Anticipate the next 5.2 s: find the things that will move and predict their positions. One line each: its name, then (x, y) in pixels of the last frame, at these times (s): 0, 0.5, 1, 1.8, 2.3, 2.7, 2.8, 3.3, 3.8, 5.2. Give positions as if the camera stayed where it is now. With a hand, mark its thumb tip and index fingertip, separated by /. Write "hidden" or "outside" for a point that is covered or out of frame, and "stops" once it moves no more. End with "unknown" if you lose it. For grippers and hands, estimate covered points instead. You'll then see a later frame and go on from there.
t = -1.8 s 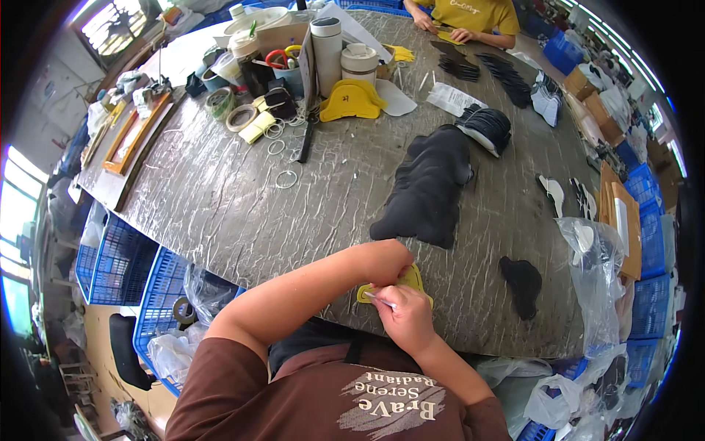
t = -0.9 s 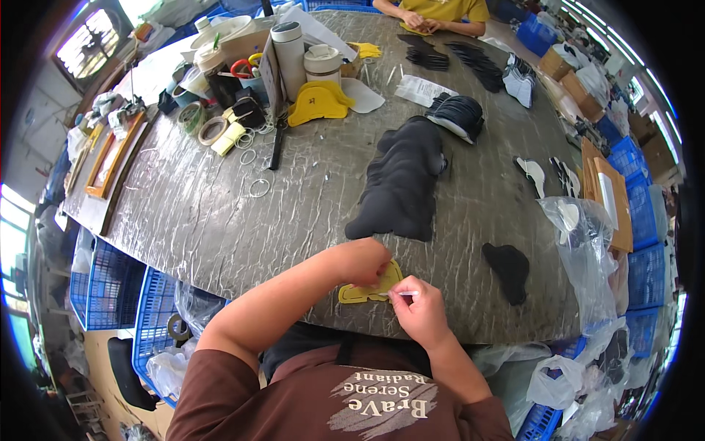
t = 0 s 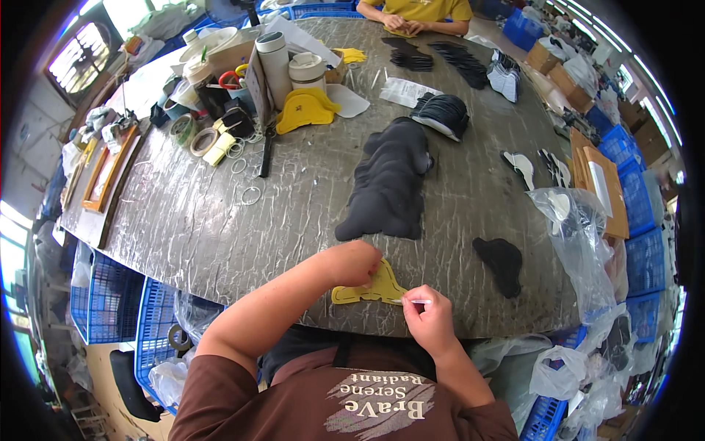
yellow shoe pattern template: (371, 286) (370, 285) (371, 282) (323, 248) (319, 234) (340, 248) (351, 269) (369, 276) (374, 274) (375, 273)
white marking pen: (414, 302) (412, 300) hidden hidden (417, 229) (389, 268) (401, 273) (397, 285) stops
black fabric shoe piece: hidden hidden hidden (370, 287) (501, 263) stops
black fabric shoe piece: (380, 217) (380, 217) (380, 217) (380, 217) (380, 217) (368, 273) (382, 275) (389, 265) hidden hidden
left hand: (364, 287)/(367, 274) (364, 286)/(371, 269) (361, 282)/(369, 252) (310, 223)/(316, 221) (307, 216)/(310, 217) (326, 226)/(327, 229) (345, 242)/(343, 242) (344, 299)/(345, 277) (349, 296)/(349, 285) (349, 300)/(356, 288)
right hand: (403, 300)/(409, 301) (401, 299)/(408, 300) (418, 267)/(416, 261) (386, 277)/(391, 263) (419, 247)/(429, 233) (386, 295)/(395, 273) (388, 303)/(402, 272) (390, 302)/(399, 284) stops

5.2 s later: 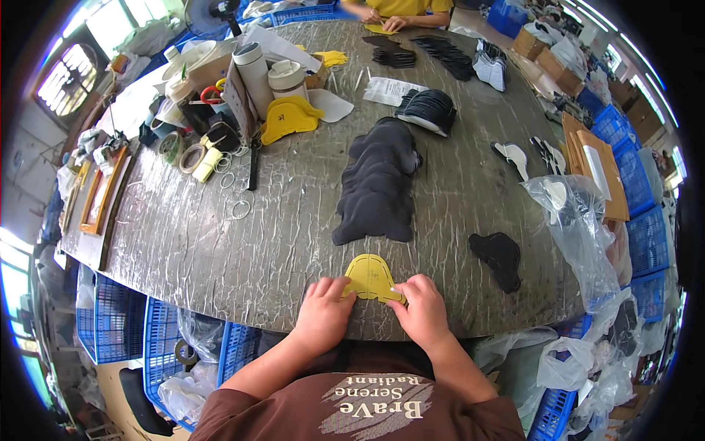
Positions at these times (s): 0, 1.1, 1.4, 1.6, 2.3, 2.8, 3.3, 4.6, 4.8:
yellow shoe pattern template: (369, 278) (353, 279) (362, 281) (366, 281) (369, 278) (368, 278) (368, 278) (367, 278) (378, 279)
white marking pen: (395, 290) (361, 272) (368, 259) (374, 251) (379, 246) (385, 248) (403, 258) (413, 310) (417, 308)
left hand: (345, 307)/(352, 294) (383, 337)/(367, 296) (382, 339)/(372, 293) (383, 339)/(373, 294) (381, 338)/(371, 295) (380, 337)/(370, 294) (380, 337)/(370, 294) (378, 335)/(367, 296) (359, 297)/(360, 285)
right hand: (390, 305)/(396, 290) (356, 274)/(358, 273) (364, 260)/(366, 260) (368, 251)/(372, 252) (373, 244)/(379, 245) (381, 246)/(387, 247) (395, 257)/(400, 259) (407, 308)/(414, 310) (408, 306)/(415, 307)

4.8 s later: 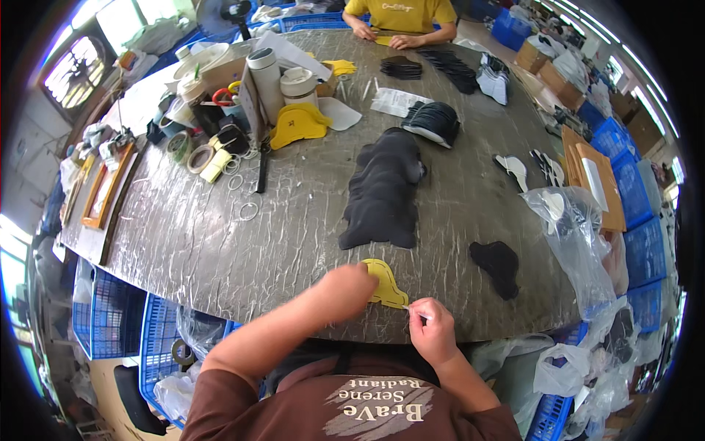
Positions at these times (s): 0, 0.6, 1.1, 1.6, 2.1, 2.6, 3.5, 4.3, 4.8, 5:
yellow shoe pattern template: (380, 284) (376, 281) (373, 281) (367, 285) (367, 286) (368, 286) (369, 284) (366, 263) (316, 221) (311, 224)
white marking pen: (419, 313) (356, 299) (366, 298) (389, 292) (392, 296) (398, 295) hidden hidden (372, 264) (381, 254)
black fabric shoe piece: hidden hidden hidden hidden hidden hidden hidden (369, 292) (363, 289) (420, 279)
left hand: (361, 302)/(363, 290) (362, 286)/(364, 279) (362, 287)/(362, 281) (362, 287)/(360, 281) (361, 288)/(359, 282) (360, 288)/(359, 281) (355, 273)/(366, 249) (355, 263)/(347, 242) (301, 220)/(306, 210) (296, 222)/(302, 213)
right hand: (410, 311)/(417, 312) (350, 303)/(356, 301) (362, 302)/(367, 299) (382, 292)/(389, 292) (384, 295)/(389, 295) (390, 295)/(398, 295) (423, 264)/(415, 261) (399, 255)/(391, 252) (377, 281)/(382, 264) (435, 277)/(442, 258)

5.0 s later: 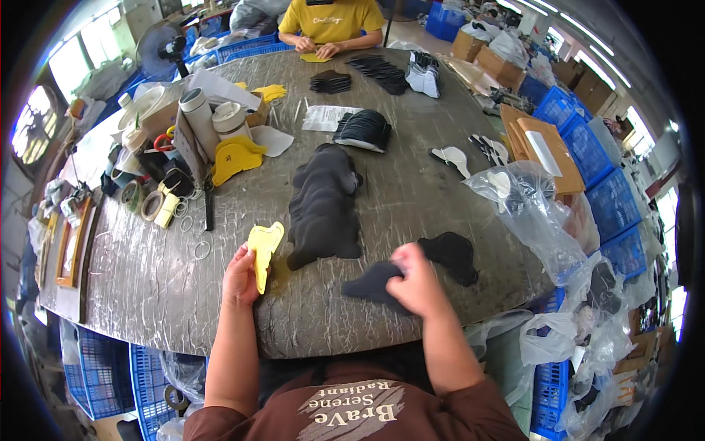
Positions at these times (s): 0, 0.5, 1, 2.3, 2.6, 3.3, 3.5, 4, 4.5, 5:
yellow shoe pattern template: (263, 250) (263, 249) (289, 261) (329, 295) (328, 295) (329, 293) (328, 293) (317, 296) (314, 299) (325, 298)
white marking pen: (335, 268) (352, 241) (363, 292) (360, 305) (360, 305) (360, 303) (360, 303) (326, 285) (318, 291) (327, 268)
black fabric shoe piece: (378, 284) (452, 256) stops
black fabric shoe piece: (324, 243) (325, 242) (324, 291) hidden hidden hidden hidden hidden hidden hidden
left hand: (249, 251)/(253, 241) (252, 250)/(255, 240) (274, 257)/(275, 245) (311, 321)/(310, 309) (311, 319)/(309, 308) (315, 335)/(321, 311) (341, 356)/(342, 312) (349, 360)/(340, 315) (351, 360)/(338, 318) (351, 360)/(343, 312)
right hand: (392, 279)/(395, 260) (353, 257)/(360, 241) (354, 301)/(356, 288) (355, 317)/(359, 303) unknown

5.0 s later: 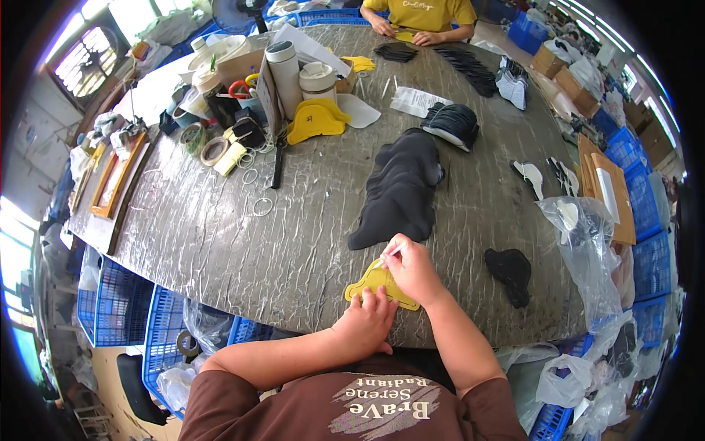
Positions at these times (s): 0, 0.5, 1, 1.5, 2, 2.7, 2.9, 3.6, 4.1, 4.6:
white marking pen: (390, 255) (403, 249) (405, 254) (418, 267) (427, 296) (429, 317) (428, 315) (371, 297) (368, 302) (398, 294)
left hand: (386, 351)/(392, 302) (385, 351)/(392, 302) (385, 351)/(391, 302) (385, 350)/(391, 302) (384, 350)/(389, 302) (384, 350)/(389, 301) (385, 344)/(388, 303) (382, 287)/(385, 277) stops
right hand: (384, 255)/(387, 256) (398, 246)/(402, 249) (402, 250)/(405, 251) (413, 266)/(417, 266) (418, 295)/(422, 295) (423, 315)/(427, 315) (420, 313)/(427, 313) (366, 301)/(372, 297) (361, 305)/(367, 304) (391, 295)/(397, 295)

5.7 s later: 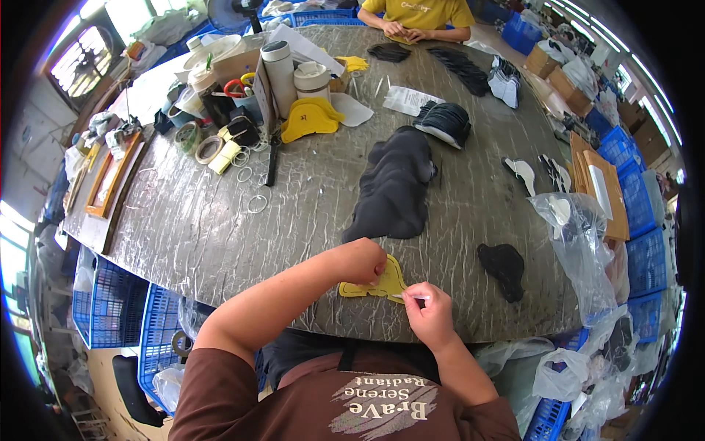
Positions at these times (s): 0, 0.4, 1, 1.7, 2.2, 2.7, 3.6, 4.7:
yellow shoe pattern template: (377, 279) (378, 282) (379, 282) (323, 244) (344, 247) (317, 234) (329, 235) (356, 269)
white marking pen: (412, 297) (414, 301) (442, 291) (380, 250) hidden hidden (389, 250) (436, 222)
black fabric shoe piece: hidden hidden hidden (339, 259) (360, 278) (487, 260) (501, 267) (501, 267)
black fabric shoe piece: (384, 219) (384, 219) (384, 219) (384, 219) (384, 219) (384, 219) (368, 243) (386, 218)
left hand: (371, 283)/(373, 277) (370, 284)/(372, 277) (369, 284)/(379, 255) (308, 232)/(306, 220) (321, 228)/(337, 227) (297, 219)/(313, 214) (307, 220)/(316, 216) (350, 246)/(352, 248)
right hand: (403, 296)/(408, 296) (407, 299)/(412, 299) (435, 287)/(435, 288) (374, 263)/(374, 245) (372, 275)/(364, 257) (487, 263)/(499, 247) (386, 266)/(394, 253) (411, 231)/(421, 219)

